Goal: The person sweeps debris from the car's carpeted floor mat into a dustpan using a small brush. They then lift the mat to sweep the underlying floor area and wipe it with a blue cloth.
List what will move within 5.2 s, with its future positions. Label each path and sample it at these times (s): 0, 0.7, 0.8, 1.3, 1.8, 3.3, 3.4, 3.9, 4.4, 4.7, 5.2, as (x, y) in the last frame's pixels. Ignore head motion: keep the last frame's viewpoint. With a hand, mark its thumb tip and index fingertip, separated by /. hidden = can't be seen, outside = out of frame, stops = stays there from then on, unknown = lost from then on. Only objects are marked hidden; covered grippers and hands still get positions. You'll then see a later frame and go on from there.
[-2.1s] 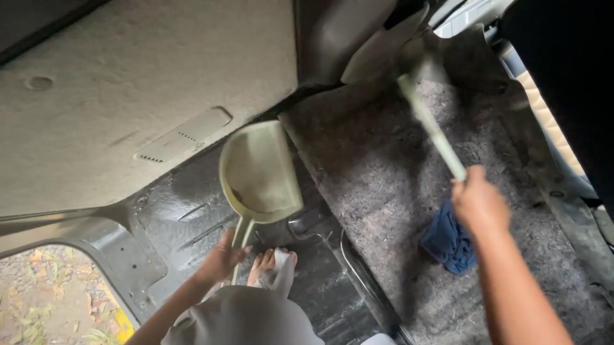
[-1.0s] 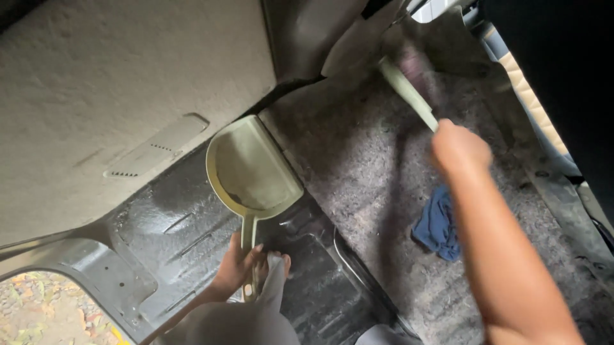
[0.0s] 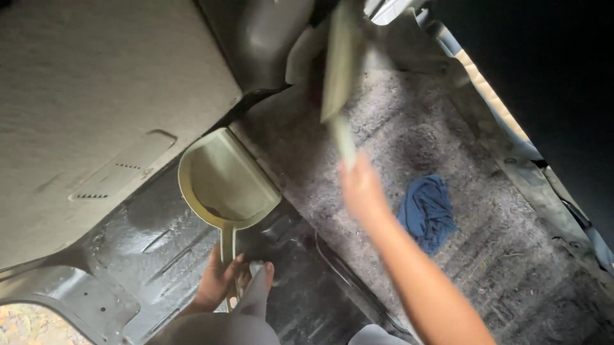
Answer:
pale green dustpan: (228, 184) (231, 184) (232, 183) (226, 187) (226, 189) (231, 190) (232, 190) (228, 190) (264, 212) (399, 195) (519, 248)
pale green hand brush: (338, 91) (382, 98) (395, 68) (293, 151) (289, 187) (394, 128) (320, 161) (333, 144) (495, 189) (491, 229) (493, 213)
left hand: (241, 258)/(231, 241) (244, 257)/(230, 241) (244, 257)/(230, 242) (241, 261)/(227, 247) (239, 264)/(228, 253) (238, 266)/(227, 251) (239, 266)/(228, 254) (235, 266)/(224, 250) (534, 262)/(513, 229) (390, 250)/(384, 207) (469, 307)/(468, 282)
right hand: (345, 165)/(348, 169) (368, 159)/(364, 169) (376, 135)/(368, 150) (328, 209)/(329, 204) (344, 235)/(349, 232) (414, 186)/(421, 187) (353, 217)/(365, 214) (378, 197)/(382, 189) (529, 261)/(533, 255) (486, 309)/(499, 290) (461, 298)/(461, 281)

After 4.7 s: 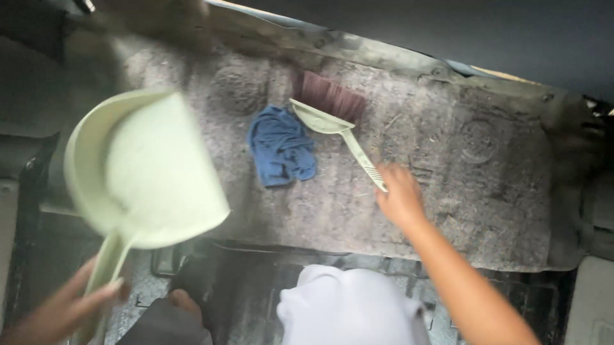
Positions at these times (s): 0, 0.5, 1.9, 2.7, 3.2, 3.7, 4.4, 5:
pale green dustpan: (142, 177) (365, 120) (414, 295) (417, 295) (420, 294) (414, 293) stops
pale green hand brush: (332, 122) (312, 108) (319, 98) (414, 138) (389, 139) (407, 133) (399, 98) (391, 127)
left hand: (163, 233)/(153, 195) (350, 204)/(345, 181) (314, 170)/(308, 158) (363, 155)/(350, 154) (337, 155)/(322, 147) (354, 147)/(345, 150) (362, 101)/(342, 107) (349, 135)/(330, 135)
right hand: (378, 191)/(378, 167) (338, 203)/(341, 184) (452, 333)/(454, 321) (454, 331)/(452, 325) (459, 330)/(461, 329) (451, 335)/(452, 333) stops

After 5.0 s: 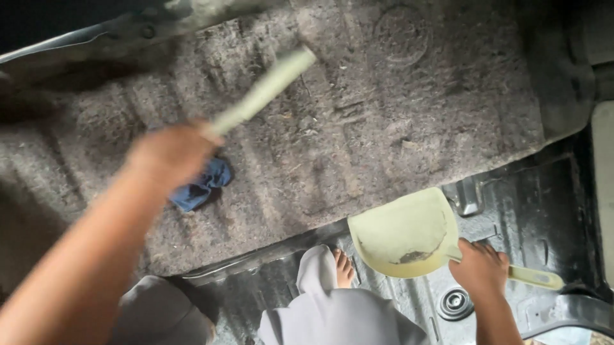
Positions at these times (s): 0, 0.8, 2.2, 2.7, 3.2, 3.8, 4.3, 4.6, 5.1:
pale green dustpan: (407, 234) (411, 239) (394, 234) (395, 236) (394, 234) (395, 234) (396, 233) (395, 233) (390, 236)
pale green hand brush: (264, 92) (347, 190) (300, 98) (267, 79) (232, 66) (283, 109) (262, 115) (316, 158) (350, 197)
left hand: (211, 133)/(202, 139) (275, 217)/(273, 201) (224, 123)/(206, 148) (200, 109)/(175, 118) (176, 102)/(160, 113) (222, 143)/(219, 148) (247, 203)/(239, 191) (249, 182)/(234, 177) (285, 221)/(273, 216)
right hand: (457, 263)/(459, 257) (453, 269)/(461, 271) (440, 257)/(442, 256) (438, 256)/(441, 256) (438, 252)/(441, 255) (436, 253)/(440, 255) (446, 254)/(442, 247) (444, 254)/(442, 249) (434, 260)/(439, 258)

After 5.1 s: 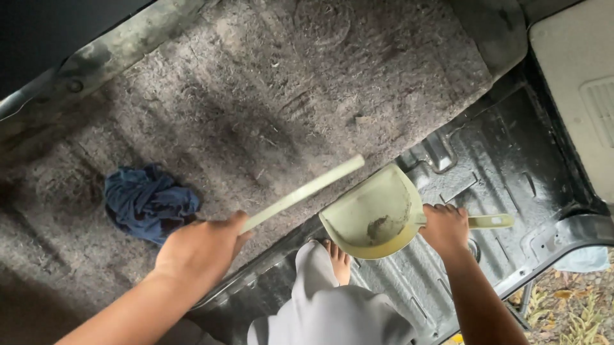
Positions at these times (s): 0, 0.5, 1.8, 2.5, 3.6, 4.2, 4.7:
pale green dustpan: (376, 215) (372, 213) (373, 213) (372, 213) (378, 212) (388, 209) (401, 195)
pale green hand brush: (307, 190) (301, 188) (316, 140) (344, 174) (365, 187) (355, 159) (344, 117)
left hand: (247, 232)/(238, 229) (233, 238)/(242, 219) (264, 182)/(264, 193) (268, 203)/(266, 217) (290, 216)/(289, 223) (288, 197)/(282, 203) (295, 162)/(287, 167)
right hand: (423, 226)/(427, 222) (416, 223)/(418, 221) (424, 220)/(421, 214) (422, 222)/(421, 213) (430, 222)/(427, 214) (441, 228)/(440, 219) (452, 205)/(449, 197)

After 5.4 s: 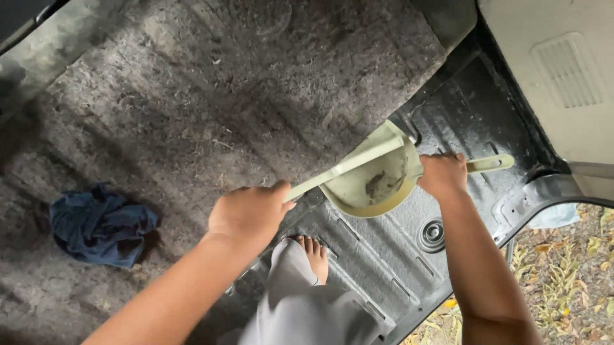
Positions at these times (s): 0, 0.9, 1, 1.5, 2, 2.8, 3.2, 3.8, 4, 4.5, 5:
pale green hand brush: (347, 166) (317, 125) (348, 160) (336, 155) (355, 161) (280, 121) (269, 111) (285, 123) (346, 172) (316, 148) (336, 159)
left hand: (284, 205)/(279, 203) (272, 183)/(262, 177) (296, 208)/(286, 198) (287, 207)/(279, 202) (306, 209)/(295, 207) (241, 185)/(232, 188) (228, 180)/(216, 178) (246, 184)/(237, 186) (294, 223)/(284, 224) (272, 201)/(261, 203) (289, 215)/(277, 211)
right hand: (424, 178)/(423, 169) (426, 179)/(421, 169) (425, 180)/(422, 171) (424, 180)/(423, 169) (421, 180)/(421, 168) (424, 179)/(421, 171) (427, 177)/(420, 172) (423, 177)/(420, 169) (420, 180)/(420, 167) (423, 174)/(419, 167) (422, 173)/(431, 153)

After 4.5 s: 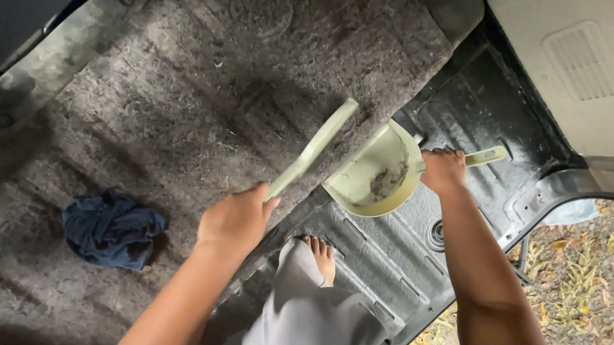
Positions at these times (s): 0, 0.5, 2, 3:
pale green hand brush: (317, 147) (336, 157) (405, 85) (328, 21)
left hand: (273, 201)/(262, 203) (290, 214)/(279, 211) (141, 206)/(122, 185) (338, 249)/(335, 246)
right hand: (429, 169)/(424, 162) (427, 169)/(436, 148) (417, 161)/(423, 147) (369, 32)/(368, 30)

